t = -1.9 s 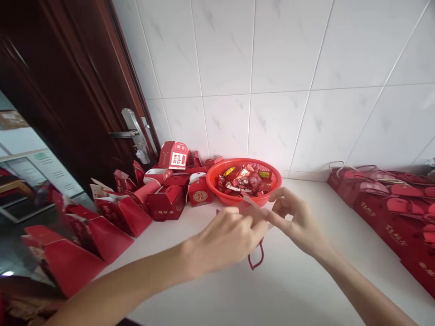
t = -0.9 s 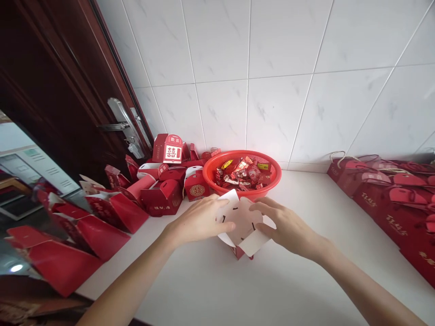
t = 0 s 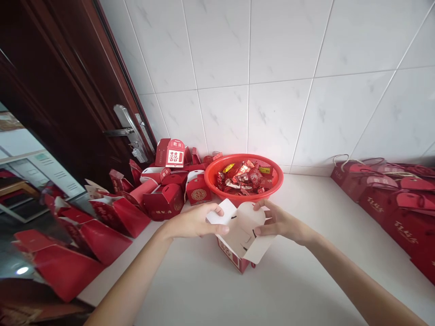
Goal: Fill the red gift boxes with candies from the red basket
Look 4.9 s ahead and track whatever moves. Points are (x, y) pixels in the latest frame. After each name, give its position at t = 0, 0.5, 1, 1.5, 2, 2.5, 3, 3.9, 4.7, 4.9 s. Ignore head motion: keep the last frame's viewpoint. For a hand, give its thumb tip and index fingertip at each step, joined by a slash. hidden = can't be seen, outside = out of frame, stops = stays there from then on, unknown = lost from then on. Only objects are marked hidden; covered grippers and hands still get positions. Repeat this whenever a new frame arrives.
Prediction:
handful of red wrapped candies: hidden hidden hidden hidden (245, 185) (248, 170) (247, 174) (254, 173) stops
left hand: (231, 228)/(222, 217) (232, 206)/(228, 203) (235, 193)/(242, 180) (240, 195)/(241, 186) (233, 189)/(238, 186) (242, 174)/(245, 171) (240, 173)/(244, 170) (238, 190)/(245, 184) (240, 181)/(247, 173) (242, 180)/(246, 173)
right hand: (255, 229)/(257, 211) (260, 203)/(261, 208) (269, 193)/(267, 189) (263, 184)/(260, 185) (245, 196)/(240, 187) (246, 175)/(245, 171) (250, 173)/(249, 169) (255, 169)/(255, 166) stops

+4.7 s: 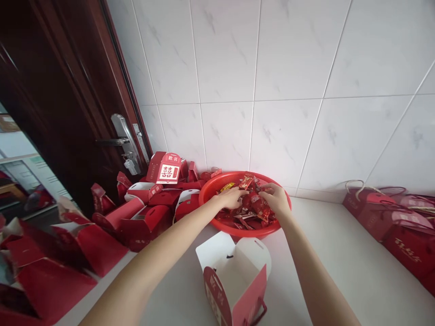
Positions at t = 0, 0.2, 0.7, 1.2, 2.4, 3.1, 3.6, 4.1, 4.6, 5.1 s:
left hand: (241, 205)/(249, 195) (243, 203)/(248, 195) (245, 192)/(243, 189) (246, 191)/(242, 185) (245, 188)/(246, 194) (228, 206)/(232, 205) (234, 196)/(240, 195) (250, 193)/(254, 193) (247, 212)/(244, 212) (234, 198)/(237, 198)
right hand: (260, 193)/(260, 189) (261, 193)/(260, 190) (261, 194)/(259, 189) (257, 193)/(255, 193) (253, 187)/(253, 188) (254, 189)/(254, 189) (252, 190)/(254, 190) (248, 195)/(246, 191) (248, 194)/(249, 195) (248, 194)/(249, 194)

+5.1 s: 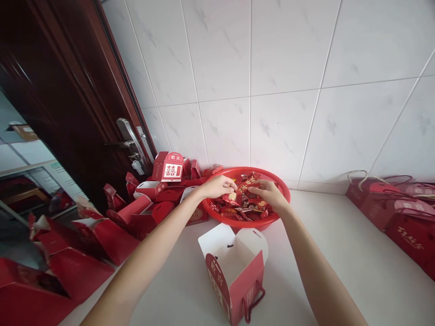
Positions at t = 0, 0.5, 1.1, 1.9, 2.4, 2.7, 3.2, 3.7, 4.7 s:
left hand: (234, 192)/(237, 193) (242, 182)/(246, 178) (221, 212)/(221, 208) (238, 187)/(239, 185) (236, 184)/(239, 180) (235, 176)/(237, 179) (233, 175)/(232, 183) (232, 172)/(235, 182) (233, 178)/(235, 186)

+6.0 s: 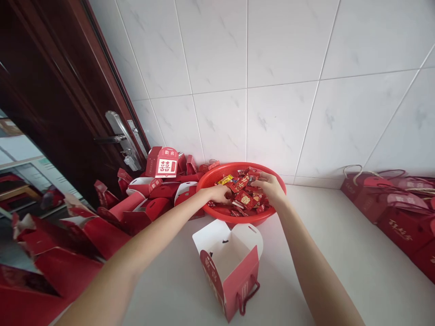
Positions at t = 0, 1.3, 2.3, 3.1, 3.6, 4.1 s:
handful of red wrapped candies: (251, 190) (258, 181) (259, 182) (261, 180) (262, 180) hidden
left hand: (231, 204)/(229, 202) (248, 201)/(245, 198) (248, 202)/(250, 205) (247, 214)/(254, 209) (233, 188)/(232, 188) (239, 184)/(231, 187)
right hand: (251, 183)/(250, 176) (254, 173)/(260, 176) (259, 173)/(264, 174) unknown

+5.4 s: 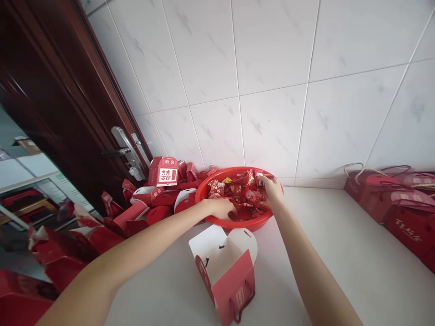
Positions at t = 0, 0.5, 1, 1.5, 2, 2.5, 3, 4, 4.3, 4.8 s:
handful of red wrapped candies: hidden (256, 185) (256, 184) (255, 184) (255, 184) (253, 183) (245, 196) (227, 217) (231, 226) (231, 230)
red candy packet with white label: hidden hidden hidden hidden hidden hidden hidden (220, 206) (219, 205) (209, 200)
red and gold candy packet: hidden hidden hidden hidden hidden hidden hidden (215, 222) (210, 222) (199, 214)
small orange-red wrapped candy: hidden hidden hidden hidden (242, 191) (230, 192) (227, 194) hidden hidden hidden
left hand: (231, 216)/(236, 215) (229, 228)/(242, 203) (246, 216)/(243, 212) (232, 214)/(239, 207) (240, 200)/(236, 198) (231, 196)/(230, 190) (225, 196)/(229, 192) (219, 200)/(216, 217) (212, 200)/(211, 216) (202, 193)/(197, 213)

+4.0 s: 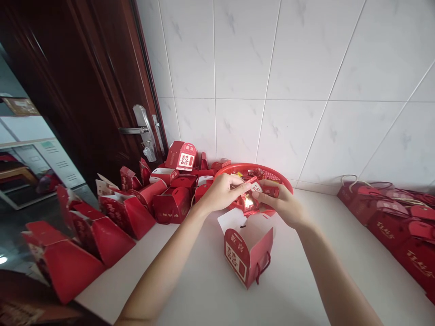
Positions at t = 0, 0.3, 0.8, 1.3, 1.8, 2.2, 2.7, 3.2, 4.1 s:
handful of red wrapped candies: (264, 197) (266, 204) (264, 207) (253, 211) (266, 203) (257, 223) hidden hidden hidden
red candy packet with white label: (255, 188) (255, 187) (248, 182) (245, 185) (244, 182) (239, 181) (255, 189) (255, 208) hidden
red and gold candy packet: (247, 201) (246, 199) (238, 193) (234, 194) (234, 193) (229, 190) (245, 199) (235, 187) hidden
left hand: (254, 184)/(246, 198) (252, 181)/(245, 196) (243, 175)/(234, 191) (243, 177)/(231, 193) (238, 176)/(224, 191) (234, 174)/(222, 188) (251, 183)/(238, 199) (238, 174)/(230, 186) (242, 185)/(249, 183)
right hand: (252, 193)/(249, 190) (254, 195)/(247, 188) (251, 200)/(255, 196) (242, 218)/(246, 222) (261, 182)/(256, 202) (243, 220)/(243, 219) (254, 192)/(253, 195) (251, 212)/(245, 208) (251, 199)/(250, 200)

